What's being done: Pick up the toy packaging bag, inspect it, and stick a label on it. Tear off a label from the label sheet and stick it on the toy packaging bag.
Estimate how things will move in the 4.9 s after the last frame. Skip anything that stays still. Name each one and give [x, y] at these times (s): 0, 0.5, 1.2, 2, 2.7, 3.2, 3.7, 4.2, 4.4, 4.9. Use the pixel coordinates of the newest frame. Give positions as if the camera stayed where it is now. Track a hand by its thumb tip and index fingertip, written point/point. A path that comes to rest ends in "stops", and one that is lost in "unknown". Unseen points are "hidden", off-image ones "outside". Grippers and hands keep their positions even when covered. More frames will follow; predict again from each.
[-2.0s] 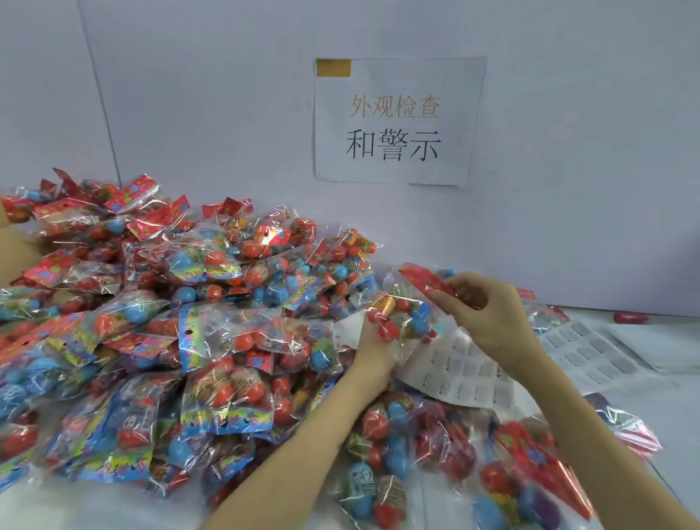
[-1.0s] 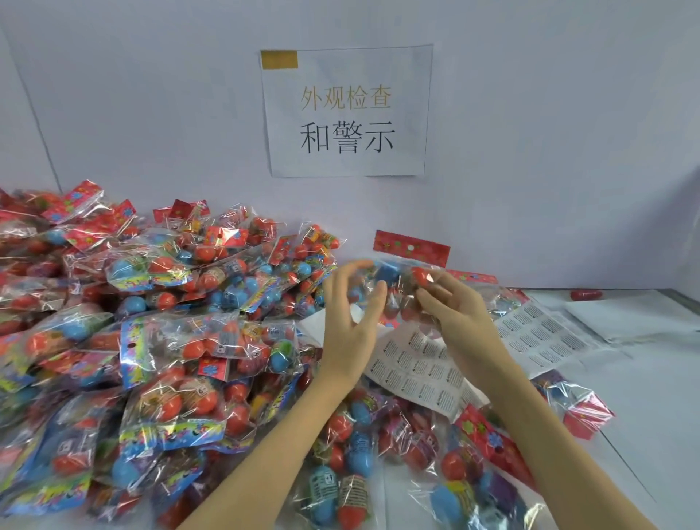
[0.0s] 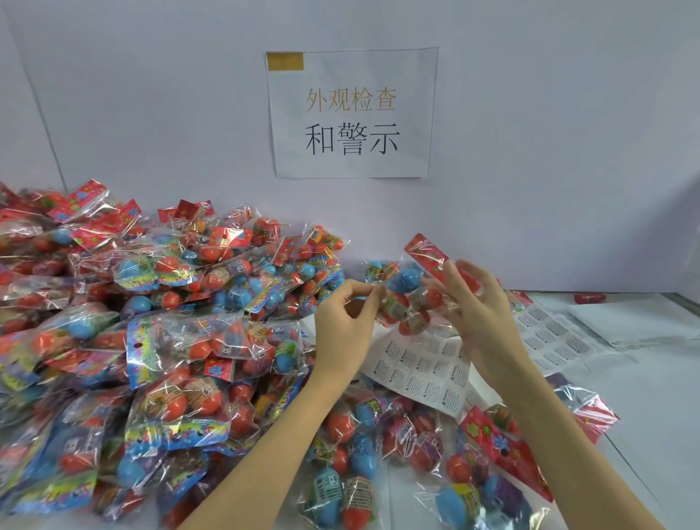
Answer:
toy egg bag with red header: [419, 286] [390, 306] [387, 275] [374, 275] [344, 275] [366, 276] [372, 283] [362, 278] stops
white label sheet: [421, 369] [421, 369] [421, 369] [421, 369] [421, 335] [418, 336] [415, 341] [419, 343] stops
left hand: [379, 288]/[380, 296] [371, 276]/[373, 285] [374, 281]/[371, 278] [367, 271]/[380, 279] [367, 283]/[376, 291] [388, 290]/[385, 300] [376, 282]/[366, 325] [383, 286]/[380, 298] [381, 286]/[378, 300] [383, 290]/[382, 306]
right hand: [443, 269]/[446, 266] [406, 297]/[403, 321] [394, 311]/[385, 285] [406, 305]/[405, 285] [424, 301]/[416, 278] [420, 294]/[412, 279] [420, 294]/[417, 292] [412, 301]/[403, 294] [412, 304]/[406, 290] [407, 305]/[403, 295]

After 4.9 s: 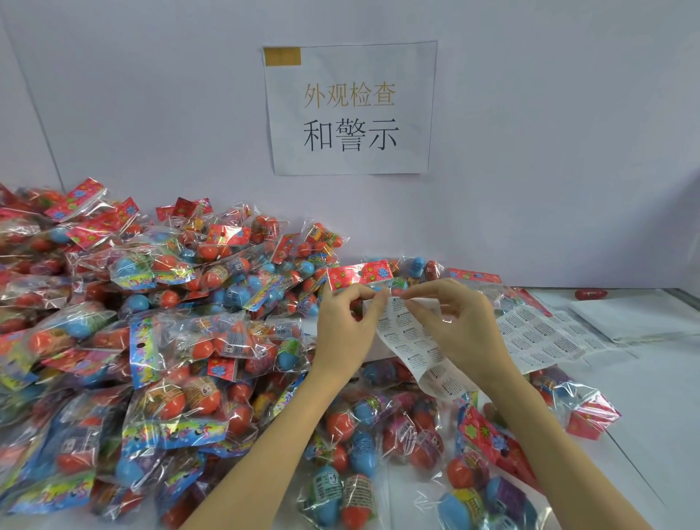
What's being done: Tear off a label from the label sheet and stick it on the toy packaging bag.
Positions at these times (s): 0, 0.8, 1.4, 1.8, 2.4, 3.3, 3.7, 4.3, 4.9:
toy egg bag with red header: [361, 280] [339, 256] [368, 263] [370, 266] [379, 270] [380, 278] [405, 276] hidden hidden
white label sheet: [418, 343] [421, 350] [416, 371] stops
left hand: [382, 287]/[382, 303] [350, 268]/[326, 231] [386, 278]/[377, 246] [394, 283]/[378, 248] [397, 290]/[380, 246] [396, 291]/[356, 258] [372, 273]/[353, 246] [348, 318]/[326, 313] [344, 269]/[344, 251]
right hand: [407, 302]/[402, 292] [438, 273]/[434, 251] [409, 288]/[418, 260] [421, 281]/[437, 254] [407, 292]/[401, 294] [443, 263]/[402, 288] [441, 273]/[433, 289] [541, 242]/[515, 224] [411, 298]/[390, 304]

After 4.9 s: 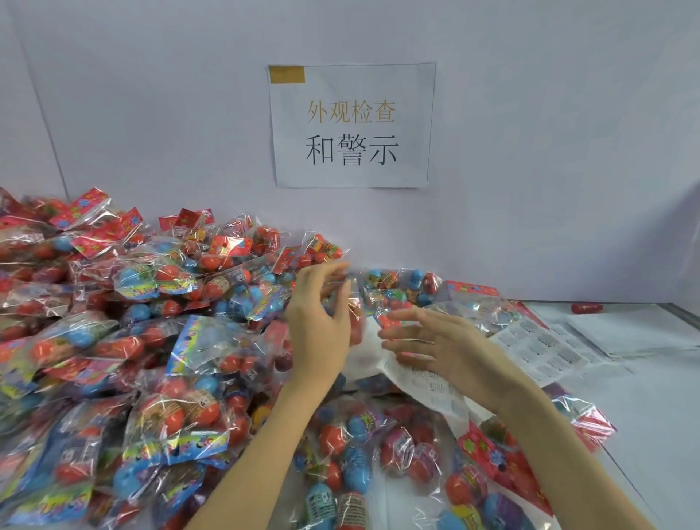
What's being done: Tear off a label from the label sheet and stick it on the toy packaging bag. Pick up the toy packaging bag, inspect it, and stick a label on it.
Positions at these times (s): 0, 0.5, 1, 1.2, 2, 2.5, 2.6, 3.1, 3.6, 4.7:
white label sheet: [421, 382] [421, 382] [421, 382] [421, 382] [440, 377] [441, 370] [438, 367] [409, 381] stops
toy egg bag with blue header: [341, 311] [373, 298] [385, 312] [363, 298] [387, 324] [382, 331] [379, 320] [403, 304] [389, 308] [384, 289]
left hand: [344, 281]/[344, 264] [356, 272]/[347, 254] [355, 279]/[360, 285] [331, 270]/[340, 283] [385, 291]/[397, 303] [370, 289]/[373, 285] [362, 278]/[363, 272] [381, 274]/[387, 258] [366, 282]/[371, 285] [380, 310]/[390, 277]
right hand: [409, 311]/[389, 316] [402, 308]/[390, 319] [430, 290]/[408, 300] [397, 312]/[395, 298] [433, 309]/[421, 277] [430, 303]/[427, 261] [431, 299]/[424, 270] [421, 298]/[420, 278] [426, 298]/[407, 292] [411, 313]/[404, 298]

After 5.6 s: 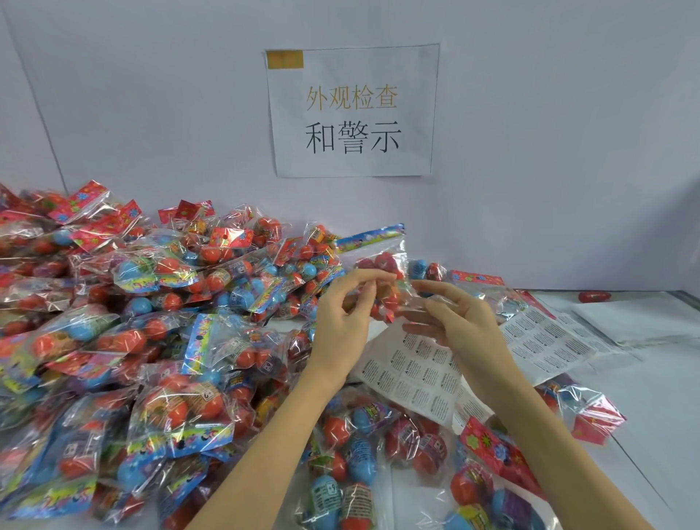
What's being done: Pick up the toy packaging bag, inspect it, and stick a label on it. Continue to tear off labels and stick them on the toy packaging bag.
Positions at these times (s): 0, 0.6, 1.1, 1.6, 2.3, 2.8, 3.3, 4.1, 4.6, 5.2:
white label sheet: [413, 374] [435, 329] [421, 342] [429, 339] [435, 351] [415, 374] stops
toy egg bag with blue header: [377, 271] [349, 265] [386, 274] [391, 274] [361, 260] [385, 267] [387, 272] [378, 268] [426, 295] [400, 269]
left hand: [374, 284]/[391, 275] [373, 274]/[381, 285] [394, 292]/[388, 320] [386, 292]/[398, 310] [368, 294]/[380, 261] [377, 282]/[401, 276] [393, 288]/[391, 278] [392, 279]/[383, 271] [395, 279]/[404, 303] [363, 275]/[385, 284]
right hand: [424, 300]/[411, 284] [448, 292]/[442, 268] [411, 309]/[406, 295] [414, 301]/[412, 289] [437, 276]/[436, 254] [413, 294]/[424, 264] [427, 275]/[420, 274] [407, 302]/[392, 291] [441, 277]/[426, 279] [418, 293]/[417, 280]

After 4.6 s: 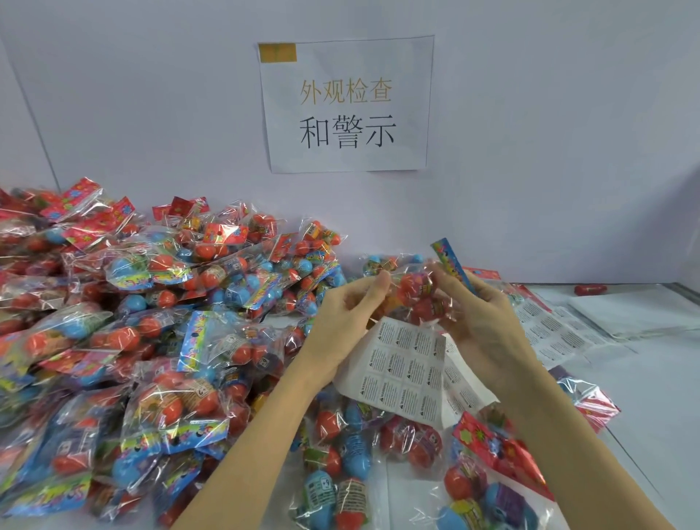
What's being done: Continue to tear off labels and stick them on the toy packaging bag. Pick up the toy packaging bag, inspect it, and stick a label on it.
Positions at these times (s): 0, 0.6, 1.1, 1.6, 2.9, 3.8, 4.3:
toy egg bag with blue header: [421, 290] [395, 263] [404, 267] [395, 271] hidden hidden hidden
toy egg bag with red header: hidden hidden hidden hidden [350, 280] [399, 315] [399, 320]
left hand: [389, 274]/[399, 298] [358, 270]/[380, 279] [377, 271]/[383, 264] [374, 270]/[380, 273] [331, 247]/[339, 266] [360, 275]/[365, 262] [371, 271]/[381, 283]
right hand: [435, 271]/[421, 274] [413, 288]/[412, 275] [417, 275]/[406, 271] [412, 290]/[403, 274] [407, 301]/[388, 297] [407, 284]/[398, 286] [423, 274]/[393, 283]

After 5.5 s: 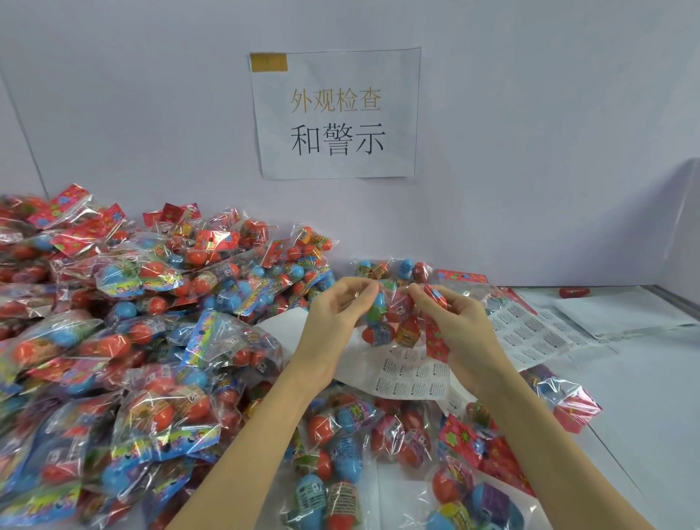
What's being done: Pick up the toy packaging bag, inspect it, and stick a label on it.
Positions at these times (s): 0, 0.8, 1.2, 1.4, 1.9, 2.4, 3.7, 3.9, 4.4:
white label sheet: [402, 372] [402, 372] [402, 372] [402, 372] [402, 372] [402, 372] [402, 372] [401, 376] [404, 357]
toy egg bag with red header: [402, 317] [382, 308] [362, 299] [365, 295] [392, 271] [390, 273] [353, 276] [349, 271] [368, 273]
left hand: [376, 289]/[381, 287] [357, 279]/[366, 295] [339, 273]/[344, 285] [341, 275]/[325, 276] [383, 301]/[379, 275] [362, 288]/[374, 275] [349, 289]/[332, 243] [340, 299]/[366, 305] [371, 302]/[374, 306]
right hand: [411, 288]/[400, 293] [402, 292]/[396, 295] [389, 301]/[382, 298] [383, 309]/[385, 299] [412, 292]/[410, 290] [409, 287]/[418, 296] [399, 306]/[397, 297] [403, 339]/[385, 328] [403, 305]/[385, 303]

